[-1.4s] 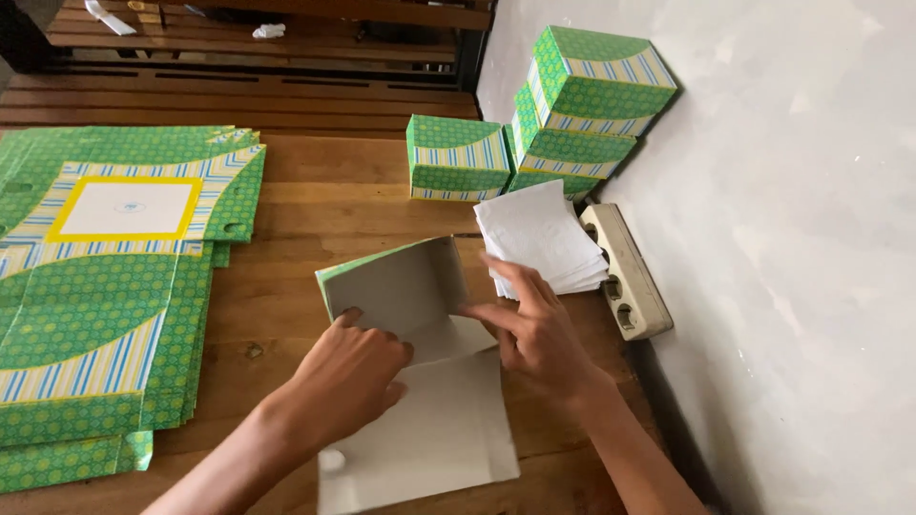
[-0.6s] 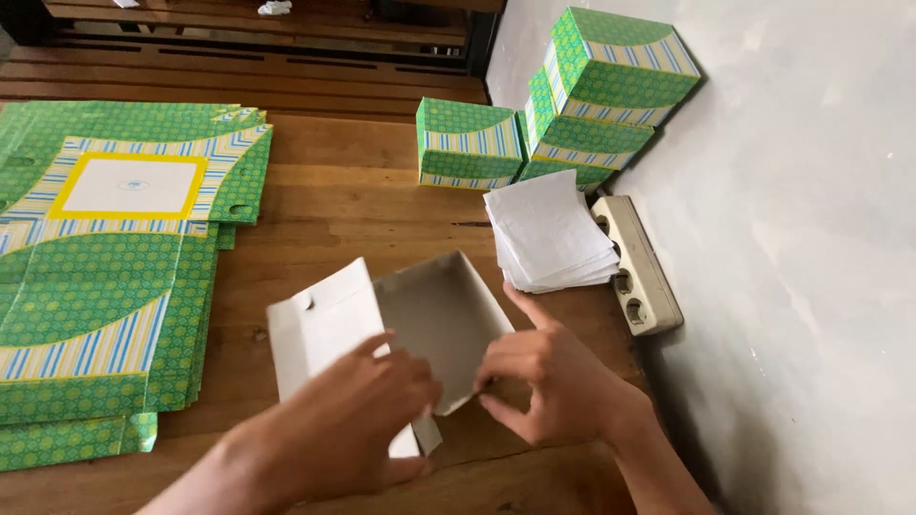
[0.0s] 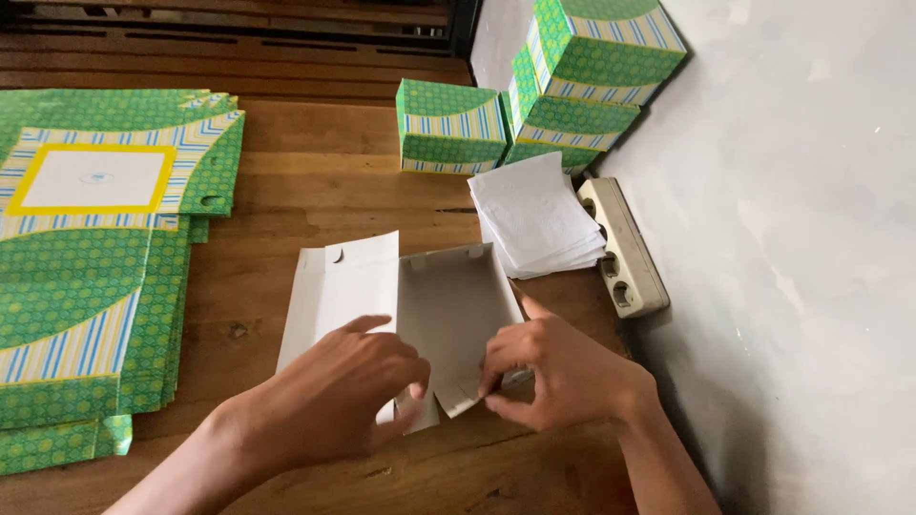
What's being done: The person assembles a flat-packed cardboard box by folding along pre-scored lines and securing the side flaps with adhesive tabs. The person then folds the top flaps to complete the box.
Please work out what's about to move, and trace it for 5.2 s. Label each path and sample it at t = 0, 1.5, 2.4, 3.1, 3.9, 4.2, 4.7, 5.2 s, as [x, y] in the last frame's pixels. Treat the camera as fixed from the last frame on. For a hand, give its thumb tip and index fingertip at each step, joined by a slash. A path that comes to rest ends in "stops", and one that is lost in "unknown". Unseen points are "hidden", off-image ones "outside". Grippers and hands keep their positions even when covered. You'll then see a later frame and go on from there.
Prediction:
green patterned cardboard box with open lid: [404, 326] [409, 301] [392, 294] [391, 293] [393, 299] [394, 300] [391, 305] [408, 306]
left hand: [414, 405]/[399, 408] [427, 369]/[427, 379] [409, 348]/[419, 351] [407, 343]/[419, 343] [412, 346]/[424, 350] [412, 348]/[426, 357] [430, 371]/[429, 355] [413, 386]/[428, 342]
right hand: [486, 402]/[496, 405] [448, 383]/[456, 390] [428, 367]/[429, 363] [435, 357]/[441, 376] [447, 358]/[442, 368] [444, 361]/[438, 372] [448, 357]/[445, 342] [436, 382]/[443, 369]

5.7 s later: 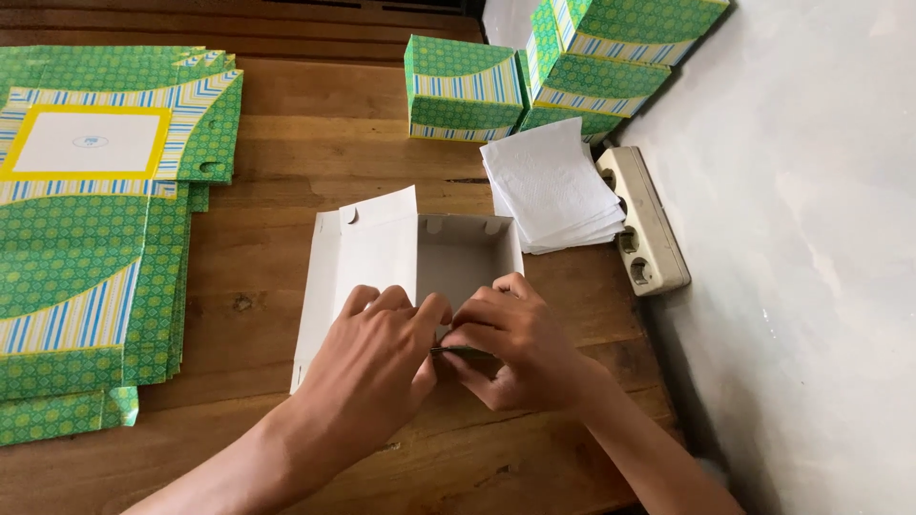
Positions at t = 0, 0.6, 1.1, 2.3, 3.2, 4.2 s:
green patterned cardboard box with open lid: [415, 282] [421, 282] [455, 335] [467, 299] [440, 305] [432, 283]
left hand: [416, 354]/[427, 332] [417, 369]/[437, 352] [418, 379]/[406, 400] [551, 306]/[531, 198] [521, 301]/[546, 286] [521, 277]/[522, 272]
right hand: [443, 353]/[451, 349] [462, 337]/[469, 343] [522, 239]/[503, 231] [551, 258]/[549, 267] [578, 268]/[537, 248] [546, 267]/[547, 254]

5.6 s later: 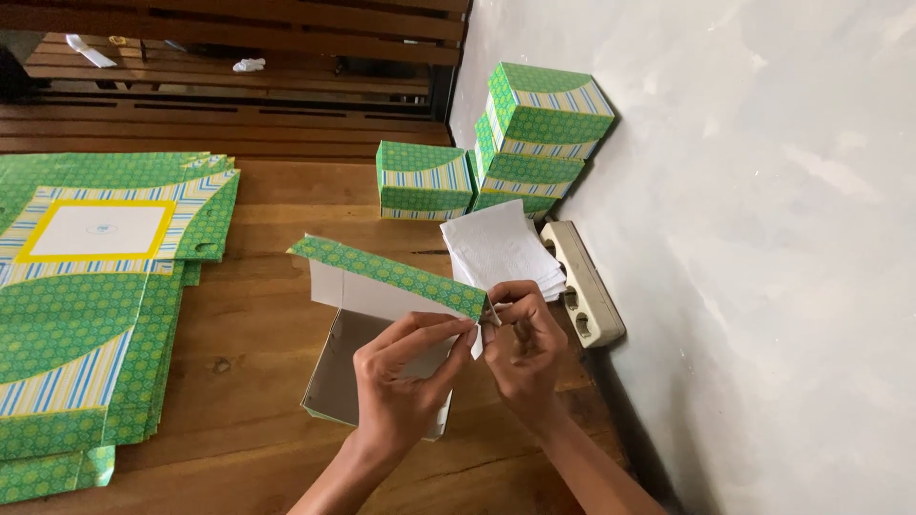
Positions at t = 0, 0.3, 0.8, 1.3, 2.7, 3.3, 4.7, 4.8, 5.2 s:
green patterned cardboard box with open lid: [389, 329] [389, 330] [391, 327] [389, 327] [390, 326] [387, 327] [450, 351] [457, 355] [454, 347]
left hand: [472, 335]/[473, 326] [472, 336]/[471, 329] [477, 338]/[475, 330] [474, 335]/[471, 328] [467, 328]/[465, 321] [457, 329]/[471, 318] [401, 347]/[407, 331] [414, 354]/[420, 338] [416, 354]/[417, 338]
right hand: [486, 324]/[497, 330] [492, 326]/[491, 326] [490, 325]/[495, 326] [496, 324]/[491, 322] [482, 323]/[477, 316] [471, 326]/[476, 314] [472, 359]/[463, 370] [478, 361]/[469, 372] [457, 374]/[452, 365]

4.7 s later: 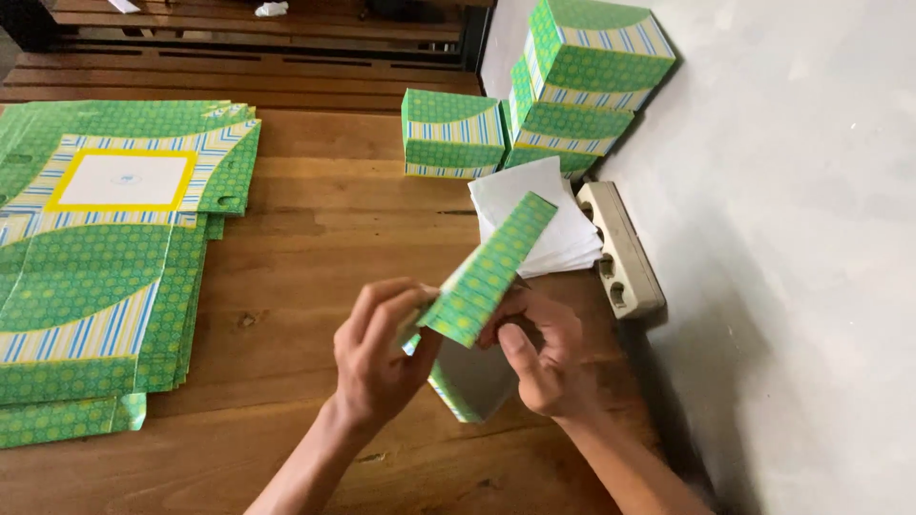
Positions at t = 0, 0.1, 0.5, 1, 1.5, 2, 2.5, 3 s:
green patterned cardboard box with open lid: [477, 315] [484, 319] [482, 311] [481, 302] [480, 301] [479, 301] [482, 307] [492, 305]
left hand: [425, 308]/[432, 292] [438, 315]/[445, 299] [441, 315]/[441, 300] [455, 329]/[447, 319] [454, 331]/[450, 321] [460, 327]/[452, 329] [462, 327]/[455, 331] [469, 327]/[463, 332]
right hand: [500, 324]/[489, 334] [506, 327]/[496, 337] [484, 340]/[478, 330] [488, 311]/[495, 308] [478, 320]/[484, 320] [479, 322]/[488, 321] [473, 329]/[487, 327] [482, 329]/[491, 317]

